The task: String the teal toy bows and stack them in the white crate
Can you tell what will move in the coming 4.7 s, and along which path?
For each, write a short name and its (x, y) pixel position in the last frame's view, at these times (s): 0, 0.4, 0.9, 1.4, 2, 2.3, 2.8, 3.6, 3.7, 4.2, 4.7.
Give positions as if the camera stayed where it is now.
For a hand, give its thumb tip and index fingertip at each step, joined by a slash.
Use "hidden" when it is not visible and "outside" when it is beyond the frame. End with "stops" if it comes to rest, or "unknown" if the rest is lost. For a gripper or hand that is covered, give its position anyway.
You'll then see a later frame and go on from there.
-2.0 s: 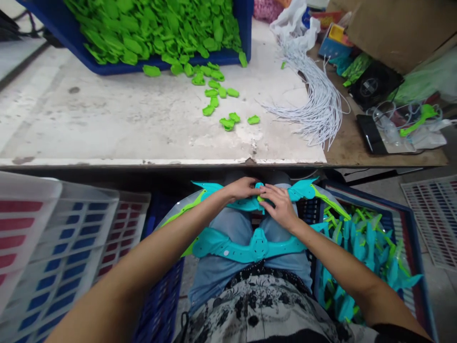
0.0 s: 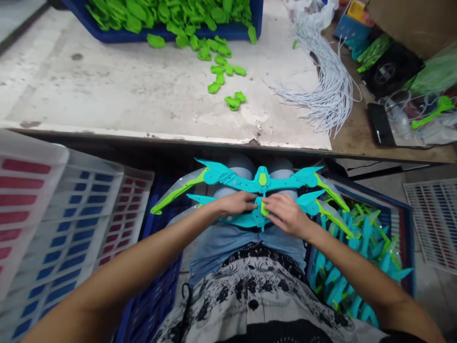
teal toy bow with green tips: (261, 212) (260, 213) (259, 210) (260, 215) (263, 225) (262, 223) (261, 219) (262, 219) (261, 219) (260, 216) (253, 217)
small green plastic cap: (264, 208) (259, 216) (258, 215) (261, 215) hidden hidden hidden hidden hidden hidden hidden
small green plastic cap: (240, 97) (240, 97) (240, 97) (240, 97) (276, 125) (280, 131) (280, 134) (263, 220) (261, 224) (259, 226) (254, 210)
left hand: (260, 208)/(260, 209) (263, 213)/(261, 210) (263, 210)/(261, 204) (254, 226)/(262, 204) (261, 230)/(254, 228) (262, 223)/(259, 219) (262, 218)/(258, 215) (265, 217)/(259, 217) (263, 219)/(258, 217) (265, 221)/(258, 215) (247, 223)/(259, 214)
right hand: (267, 213)/(262, 208) (263, 220)/(256, 217) (257, 218)/(258, 199) (253, 110)/(238, 101) (278, 125)/(278, 127) (291, 138)/(280, 137) (284, 137)/(282, 140) (265, 227)/(259, 223) (264, 230)/(258, 225) (257, 225)/(262, 204) (315, 172)/(307, 169)

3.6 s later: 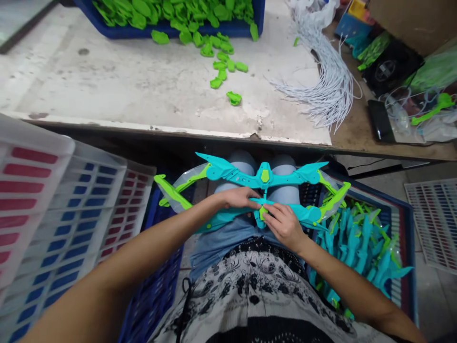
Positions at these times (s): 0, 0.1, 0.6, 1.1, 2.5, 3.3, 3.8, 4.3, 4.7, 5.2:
teal toy bow with green tips: (262, 212) (261, 212) (260, 210) (253, 210) (255, 215) (251, 214) (251, 219) stops
small green plastic cap: (263, 213) (261, 217) (259, 220) (254, 203) hidden hidden hidden hidden hidden hidden
white bowstring: hidden hidden hidden hidden (329, 170) (311, 174) (294, 237) (282, 236) (270, 235) (270, 235)
left hand: (265, 209)/(260, 211) (264, 212)/(258, 210) (266, 214)/(258, 209) (247, 216)/(259, 207) (322, 236)/(323, 238) (337, 232)/(337, 234) (290, 239)/(281, 247) unknown
right hand: (266, 220)/(259, 216) (264, 222)/(259, 218) (257, 219)/(262, 199) (315, 166)/(307, 163) (355, 238)/(351, 238) (347, 234)/(341, 231) (348, 236)/(345, 237) (359, 233)/(355, 234) (353, 204)/(349, 204) (346, 202)/(342, 202)

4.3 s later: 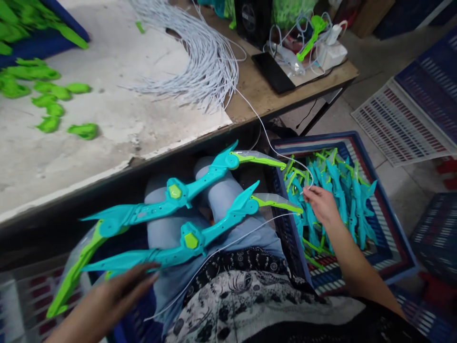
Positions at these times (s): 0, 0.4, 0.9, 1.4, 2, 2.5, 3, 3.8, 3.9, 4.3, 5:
teal toy bow with green tips: (176, 194) (176, 194) (176, 190) (174, 187) (129, 201) (116, 223) (140, 207) (90, 240) (63, 252) outside outside
white bowstring: (252, 229) (236, 237) stops
white bowstring: (263, 126) (265, 121) (267, 119) (267, 123) (156, 221) (117, 240) (87, 245) (77, 260) (76, 261) (72, 266) (65, 219)
right hand: (301, 190)/(302, 192) (287, 166)/(286, 168) (283, 167)/(281, 169) (281, 173)/(286, 156) (226, 178)/(220, 169) (171, 204)/(144, 205) (167, 202)/(152, 202) (165, 210)/(149, 206) (133, 217)/(117, 210) outside outside

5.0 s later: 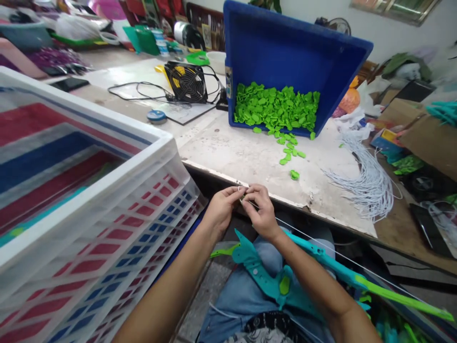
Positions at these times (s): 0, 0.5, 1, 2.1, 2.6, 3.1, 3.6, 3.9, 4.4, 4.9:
teal toy bow with green tips: (284, 287) (284, 287) (284, 287) (284, 287) (289, 278) (297, 316) (297, 317) (292, 322) (291, 325) (279, 284)
white bowstring: (228, 316) (228, 316) (228, 316) (228, 316) (230, 329) outside outside outside outside outside
white bowstring: (332, 250) (330, 252) (329, 249) hidden (257, 256) hidden hidden hidden hidden hidden
left hand: (244, 189)/(245, 191) (247, 193)/(243, 193) (241, 191)/(241, 193) (199, 268)/(201, 270) (214, 301)/(216, 301) (182, 268)/(185, 268) (191, 257)/(192, 258) (193, 254)/(193, 244) (203, 247)/(198, 243) (203, 226)/(204, 227)
right hand: (245, 199)/(244, 203) (246, 190)/(241, 192) (242, 194)/(236, 192) (246, 207)/(240, 205) (208, 258)/(199, 251) (212, 270)/(208, 250) (211, 269)/(208, 250) (209, 263)/(205, 246) (208, 225)/(210, 230) (204, 243)/(201, 248)

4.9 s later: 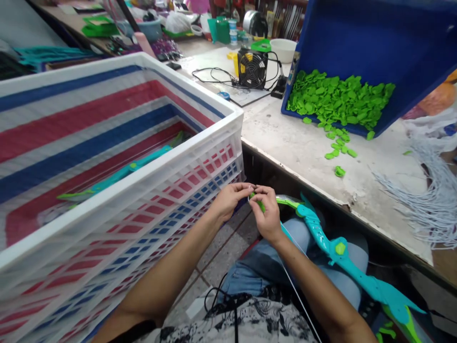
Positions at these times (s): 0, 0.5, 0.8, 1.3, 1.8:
teal toy bow with green tips: (303, 262) (301, 271) (300, 278) (306, 292) (305, 303)
white bowstring: (294, 288) (291, 286) (293, 292) (290, 284) (278, 286)
left hand: (253, 189)/(252, 191) (254, 193)/(251, 195) (255, 191)/(249, 195) (258, 198)/(256, 197) (253, 204)/(255, 204)
right hand: (252, 201)/(249, 204) (254, 192)/(249, 194) (254, 195)/(247, 186) (258, 193)/(254, 197) (260, 198)/(258, 204)

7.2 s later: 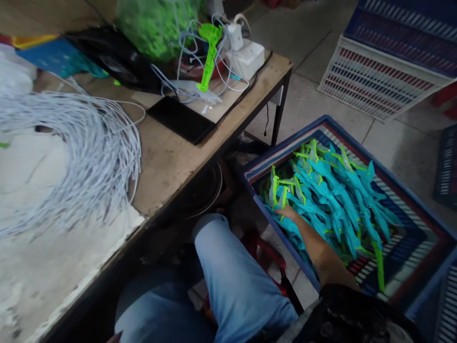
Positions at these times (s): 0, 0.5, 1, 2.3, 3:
teal toy bow with green tips: hidden hidden (157, 309) outside outside
small green plastic cap: hidden outside outside outside (153, 314)

